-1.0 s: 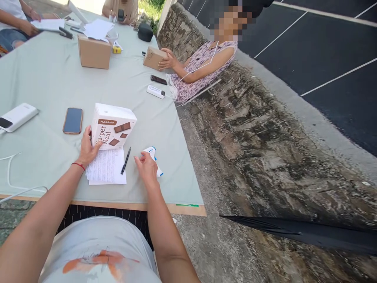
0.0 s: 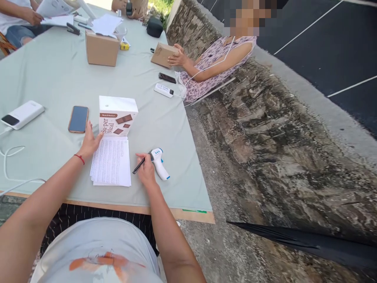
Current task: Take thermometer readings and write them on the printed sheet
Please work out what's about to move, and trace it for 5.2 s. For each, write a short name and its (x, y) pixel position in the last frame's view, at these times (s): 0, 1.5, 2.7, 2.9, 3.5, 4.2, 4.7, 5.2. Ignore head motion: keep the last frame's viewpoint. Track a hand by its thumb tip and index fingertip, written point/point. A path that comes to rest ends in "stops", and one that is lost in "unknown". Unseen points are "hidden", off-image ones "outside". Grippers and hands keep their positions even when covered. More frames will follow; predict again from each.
black pen: (140, 164) (138, 155) (140, 119) (141, 120) (146, 161) (141, 166) (138, 166) (136, 166)
left hand: (104, 133)/(92, 119) (102, 149)/(102, 141) (104, 148)/(101, 143) (104, 146)/(96, 140) (118, 184)/(121, 161) (119, 184)/(121, 163) unknown
right hand: (139, 159)/(137, 157) (130, 153)/(136, 149) (124, 121)/(138, 116) (124, 122)/(136, 117) (145, 153)/(138, 150) (129, 162)/(129, 162) (127, 163)/(127, 163) (126, 163)/(126, 164)

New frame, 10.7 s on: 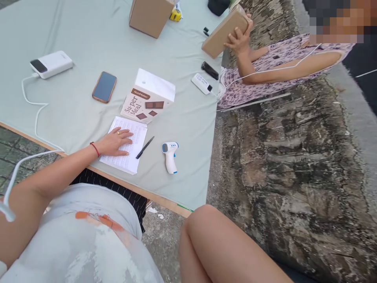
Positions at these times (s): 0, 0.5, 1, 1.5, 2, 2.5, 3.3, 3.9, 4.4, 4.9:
white and blue infrared thermometer: (170, 156) (170, 156) (170, 156) (170, 156) (168, 147) (174, 126) (157, 101) (163, 97) (172, 134) (179, 148)
left hand: (127, 154)/(130, 145) (127, 154)/(131, 145) (126, 153)/(129, 144) (124, 150)/(128, 142) (125, 120)/(120, 105) (126, 101)/(125, 96) (127, 103)/(126, 100) (129, 106)/(126, 99) unknown

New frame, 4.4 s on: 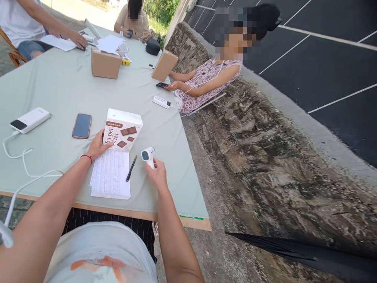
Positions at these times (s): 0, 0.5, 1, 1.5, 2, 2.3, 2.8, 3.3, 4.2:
white and blue infrared thermometer: (149, 157) (157, 170) stops
black pen: (131, 168) (131, 168) (146, 162) (143, 171) stops
right hand: (145, 164)/(147, 160) (141, 166)/(134, 161) (146, 170)/(146, 170) (130, 169)/(132, 168) stops

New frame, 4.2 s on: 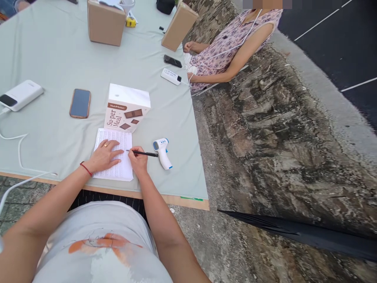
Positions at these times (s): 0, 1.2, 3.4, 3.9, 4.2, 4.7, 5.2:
white and blue infrared thermometer: (162, 153) (162, 153) (128, 128) (142, 133) (156, 143) (159, 145) (158, 148)
black pen: (143, 153) (143, 153) (134, 154) stops
left hand: (119, 160)/(123, 153) (119, 160)/(123, 153) (107, 114)/(107, 113) (108, 118)/(104, 110) unknown
right hand: (130, 152)/(131, 151) (131, 152)/(131, 152) (124, 130)/(123, 135) (134, 137)/(133, 140) (147, 148)/(144, 150) (151, 151)/(149, 148) (153, 153)/(157, 147)

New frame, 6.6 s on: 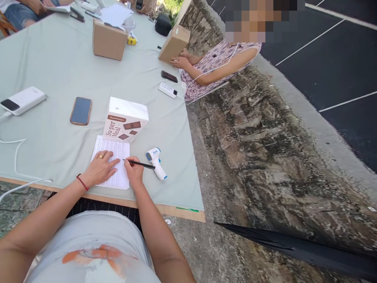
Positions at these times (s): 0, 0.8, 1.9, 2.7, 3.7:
right hand: (127, 160)/(126, 161) (126, 160)/(125, 161) (127, 160)/(126, 161) (127, 160)/(126, 161) (134, 159)/(132, 157)

